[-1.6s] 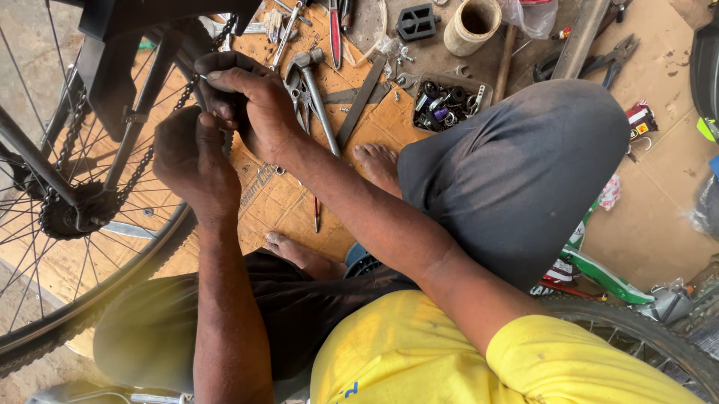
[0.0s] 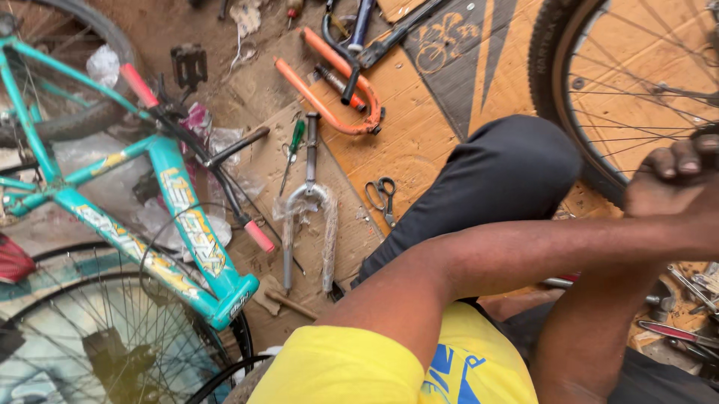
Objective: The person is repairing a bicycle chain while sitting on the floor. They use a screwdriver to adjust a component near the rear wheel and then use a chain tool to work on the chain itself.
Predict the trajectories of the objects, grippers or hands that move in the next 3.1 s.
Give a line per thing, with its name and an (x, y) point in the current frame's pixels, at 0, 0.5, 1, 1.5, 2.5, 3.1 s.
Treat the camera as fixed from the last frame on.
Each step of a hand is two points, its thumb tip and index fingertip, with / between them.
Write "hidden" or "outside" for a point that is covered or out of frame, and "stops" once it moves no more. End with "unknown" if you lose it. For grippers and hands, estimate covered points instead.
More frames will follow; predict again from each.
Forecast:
right hand: outside/(710, 167) outside outside outside outside outside

